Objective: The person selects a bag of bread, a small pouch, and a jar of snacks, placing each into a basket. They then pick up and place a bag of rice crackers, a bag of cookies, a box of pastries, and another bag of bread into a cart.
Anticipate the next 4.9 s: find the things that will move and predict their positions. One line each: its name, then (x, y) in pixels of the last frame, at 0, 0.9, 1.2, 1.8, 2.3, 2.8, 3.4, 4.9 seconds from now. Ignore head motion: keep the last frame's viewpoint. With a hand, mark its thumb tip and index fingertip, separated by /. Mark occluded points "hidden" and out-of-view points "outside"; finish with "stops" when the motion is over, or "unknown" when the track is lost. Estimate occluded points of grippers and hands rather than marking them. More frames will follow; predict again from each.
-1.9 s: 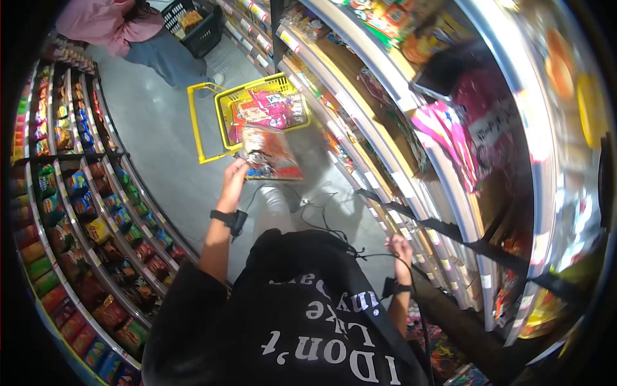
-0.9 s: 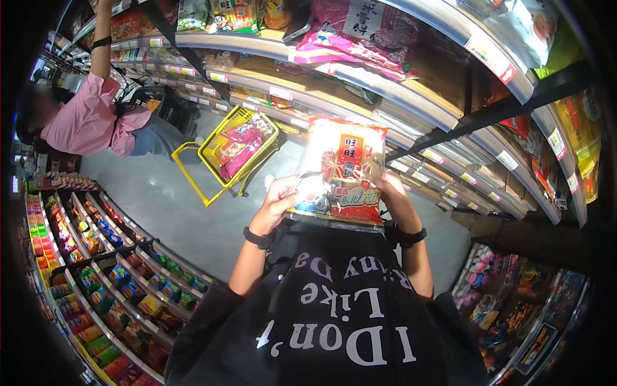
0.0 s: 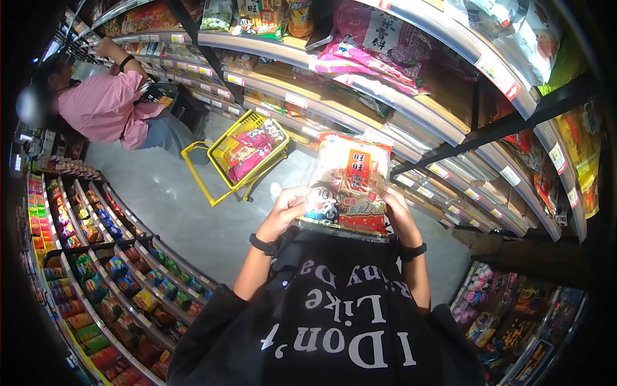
red and white rice cracker bag: (351, 185) (352, 188) (354, 196) (360, 198) (364, 191) (356, 182) (290, 135) hidden
left hand: (310, 205)/(317, 196) (313, 206)/(322, 195) (318, 208)/(324, 208) (327, 214)/(335, 208) (329, 213)/(339, 201) (321, 196)/(321, 185) (260, 158)/(257, 144) (247, 64)/(248, 59)
right hand: (382, 192)/(368, 185) (384, 192)/(370, 193) (385, 199)/(372, 204) (392, 204)/(380, 204) (391, 205)/(380, 201) (371, 204)/(366, 195) (305, 144)/(303, 147) (330, 120)/(329, 127)

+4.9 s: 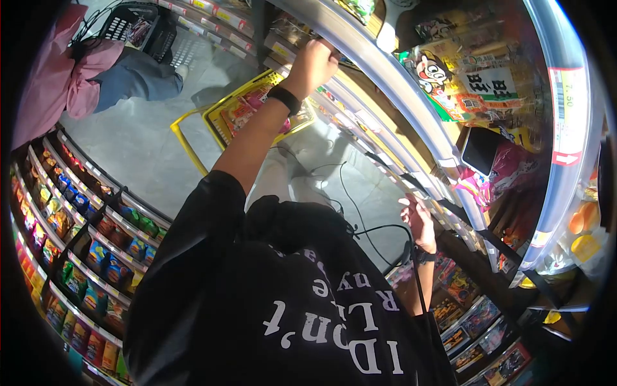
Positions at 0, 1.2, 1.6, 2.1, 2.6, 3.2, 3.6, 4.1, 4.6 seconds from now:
small pink black-rice cracker bag: (267, 106) (267, 106) (269, 104) (252, 110) (227, 134) (279, 171) (332, 167) (331, 188) (342, 183)
left hand: (333, 57)/(337, 49) (256, 117)/(244, 113) (266, 113)/(263, 120) (247, 118)/(247, 121) (219, 153)/(218, 157) (230, 188)/(226, 190) (288, 163)/(279, 167) (262, 155)/(288, 138) (312, 216)/(317, 190)
right hand: (419, 205)/(407, 195) (404, 180)/(393, 178) (401, 216)/(391, 217) (398, 212)/(389, 212) (371, 134)/(370, 122) (325, 194)/(324, 139) (358, 187)/(367, 163) (365, 201)/(359, 185) (373, 191)/(362, 180)

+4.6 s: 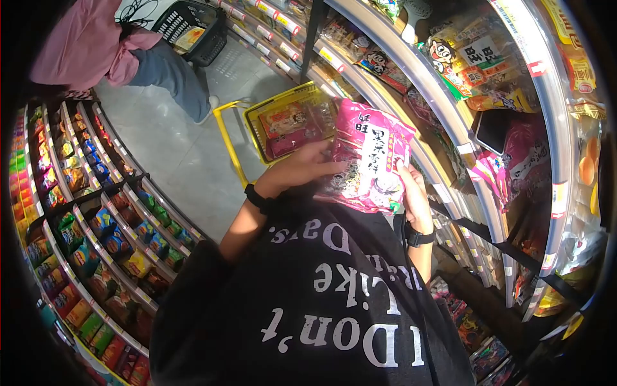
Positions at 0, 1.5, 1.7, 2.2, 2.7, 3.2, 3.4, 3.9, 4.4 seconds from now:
small pink black-rice cracker bag: (371, 157) hidden hidden (412, 105) stops
clear pastry bag with purple label: (321, 114) (321, 114) (321, 114) (321, 114) (321, 114) (321, 112) (314, 108) (341, 143) (387, 174)
left hand: (345, 166)/(350, 151) (417, 99)/(420, 92) (417, 99)/(419, 93) (314, 121)/(310, 117) (322, 130)/(315, 125) (325, 113)/(317, 112) (322, 111)/(315, 111) (320, 166)/(315, 149) (358, 183)/(356, 166)
right hand: (400, 163)/(389, 158) (443, 142)/(442, 135) (436, 141)/(438, 137) (428, 141)/(424, 147) (410, 194)/(404, 196) (406, 200)/(397, 206) (413, 207)/(402, 210) (398, 158)/(387, 152) (411, 168)/(403, 152)

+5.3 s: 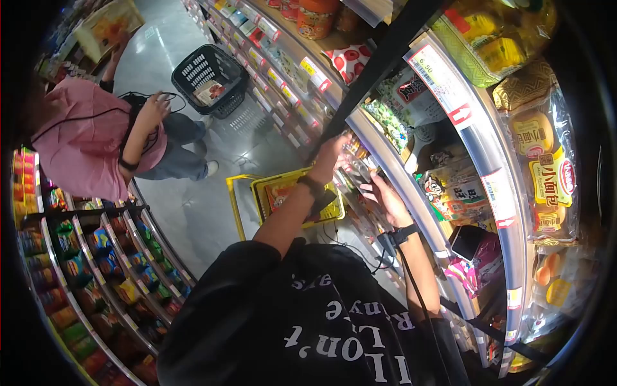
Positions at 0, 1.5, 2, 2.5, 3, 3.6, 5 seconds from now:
red and white rice cracker bag: (281, 194) (281, 194) (281, 194) (281, 194) (289, 193) (272, 197) (384, 295)
left hand: (346, 138)/(350, 140) (356, 130)/(359, 132) (359, 135)/(362, 148) (308, 160)/(313, 165) (276, 204)/(275, 208) (282, 211)/(279, 214) (364, 301)/(369, 289)
right hand: (374, 176)/(369, 174) (412, 288)/(403, 281) (411, 286)/(402, 279) (400, 286)/(391, 282) (408, 297)/(397, 295) (417, 306)/(410, 304) (407, 315)/(400, 305)

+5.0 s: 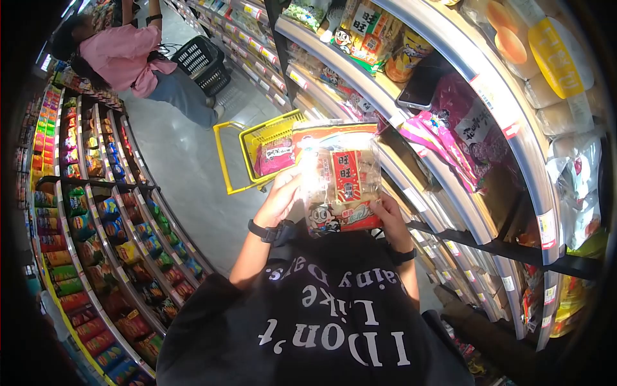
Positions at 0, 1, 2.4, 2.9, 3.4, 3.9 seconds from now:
red and white rice cracker bag: (338, 179) (298, 97) (335, 95) (330, 86) (336, 91) (340, 87)
left hand: (304, 174)/(314, 166) (287, 96)/(281, 84) (326, 75)/(326, 71) (318, 65)/(314, 57) (325, 85)/(329, 67) (318, 92)/(323, 69)
right hand: (371, 202)/(362, 192) (326, 119)/(326, 108) (353, 96)/(358, 97) (347, 92)/(351, 91) (339, 96)/(345, 87) (325, 101)/(332, 88)

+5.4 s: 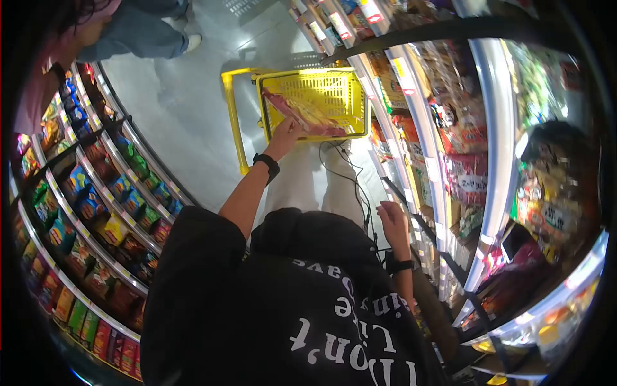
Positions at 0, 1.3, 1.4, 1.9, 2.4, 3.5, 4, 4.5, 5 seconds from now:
large pink black-rice cracker bag: (304, 116) (391, 333) (391, 327) (406, 308) (420, 322) (475, 317) (490, 302) (487, 291) (489, 294)
left hand: (299, 126)/(295, 129) (359, 337)/(366, 329) (373, 346)/(380, 340) (419, 355)/(427, 328) (391, 317)/(398, 307) (464, 315)/(480, 302) (497, 300)/(508, 290) (491, 285)/(496, 283) (493, 299)/(498, 293)
right hand: (381, 208)/(382, 205) (389, 301)/(417, 281) (388, 304)/(414, 283) (406, 311)/(410, 305) (413, 328)/(423, 317) (439, 328)/(455, 323) (477, 312)/(485, 312) (485, 294)/(487, 290) (484, 293)/(488, 288)

